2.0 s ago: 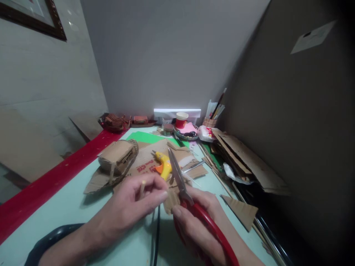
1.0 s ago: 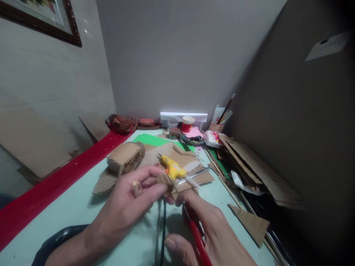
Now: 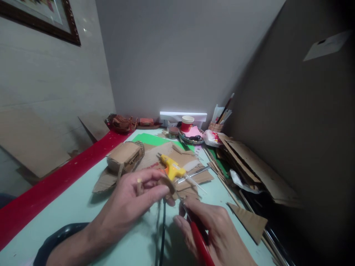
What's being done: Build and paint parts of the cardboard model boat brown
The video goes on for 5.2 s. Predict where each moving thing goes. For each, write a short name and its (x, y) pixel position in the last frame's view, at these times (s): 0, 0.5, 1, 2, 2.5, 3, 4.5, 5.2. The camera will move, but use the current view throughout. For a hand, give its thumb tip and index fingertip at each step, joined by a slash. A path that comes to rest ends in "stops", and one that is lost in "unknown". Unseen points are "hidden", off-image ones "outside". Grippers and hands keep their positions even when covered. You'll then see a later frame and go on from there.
red-handled scissors: (189, 215) (194, 230) (211, 262) (237, 212) (239, 208) stops
small rounded cardboard piece: (167, 184) (169, 192) (174, 218) (156, 184) (157, 182) (151, 176) (156, 176) (163, 183)
thin wooden stick: (139, 185) (141, 190) (147, 203) (139, 176) (140, 174) (133, 169) (133, 173) (131, 176)
left hand: (171, 184)/(174, 188) (175, 193)/(172, 206) (183, 219)/(169, 239) (166, 179)/(159, 180) (162, 174)/(160, 174) (154, 168)/(155, 169) (154, 169)/(154, 172) (159, 178)/(161, 179)
right hand: (177, 218)/(182, 228) (185, 226)/(206, 250) outside (243, 228)/(247, 224) (184, 255)/(188, 210) outside/(220, 264) (127, 227)/(128, 229) (195, 243)/(194, 241)

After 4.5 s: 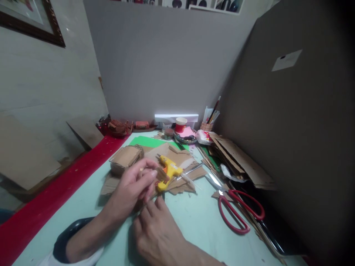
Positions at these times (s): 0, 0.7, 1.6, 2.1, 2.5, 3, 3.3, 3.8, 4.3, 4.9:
small rounded cardboard piece: (160, 174) (166, 179) (187, 178) (182, 182) (181, 188) (179, 196) (179, 189) (176, 190) (181, 184) (181, 189)
thin wooden stick: (141, 174) (139, 176) (166, 188) (173, 192) (172, 191) (172, 198) (162, 190) (166, 179) (172, 188) (161, 190)
left hand: (158, 169)/(158, 171) (164, 176)/(164, 176) (174, 185)/(178, 190) (176, 184)/(175, 194) (174, 184)/(173, 199) (174, 194)/(169, 214) (175, 186)/(173, 185) (170, 175)/(171, 185) (177, 189)/(173, 204) (174, 185)/(173, 190)
right hand: (136, 221)/(137, 224) (196, 219)/(195, 219) (187, 176)/(184, 176) (185, 185)/(179, 177) (184, 191)/(177, 183) (177, 193)/(176, 200) (180, 186)/(178, 192) (177, 184)/(175, 189) (181, 185)/(177, 180) (178, 188)/(179, 191)

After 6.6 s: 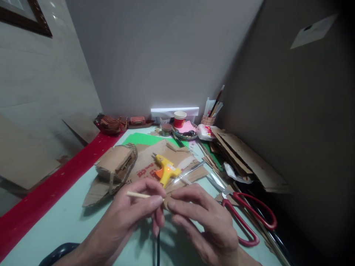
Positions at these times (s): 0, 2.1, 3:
small rounded cardboard piece: (167, 202) (159, 213) (133, 196)
thin wooden stick: (145, 197) (125, 211) (104, 197)
left hand: (166, 195)/(165, 199) (156, 203)/(150, 223) (139, 181)/(129, 195)
right hand: (176, 217)/(166, 206) (184, 209)/(175, 207) (174, 185)/(171, 191)

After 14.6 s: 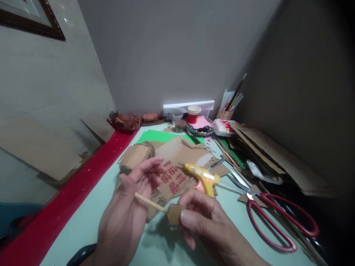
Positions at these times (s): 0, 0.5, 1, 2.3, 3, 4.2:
small rounded cardboard piece: (175, 214) (169, 214) (166, 213) (168, 211) (176, 224) (185, 208)
thin wooden stick: (151, 203) (149, 202) (148, 203) (155, 205) (166, 217) (171, 197)
left hand: (123, 167)/(155, 162) (125, 168)/(156, 162) (127, 169)/(158, 163) (140, 172)/(167, 168) (150, 181)/(180, 179) (187, 200)/(181, 200)
right hand: (179, 215)/(181, 217) (172, 216)/(177, 221) (169, 215)/(175, 216) (167, 208)/(178, 214) (173, 226)/(176, 204) (177, 213)/(185, 197)

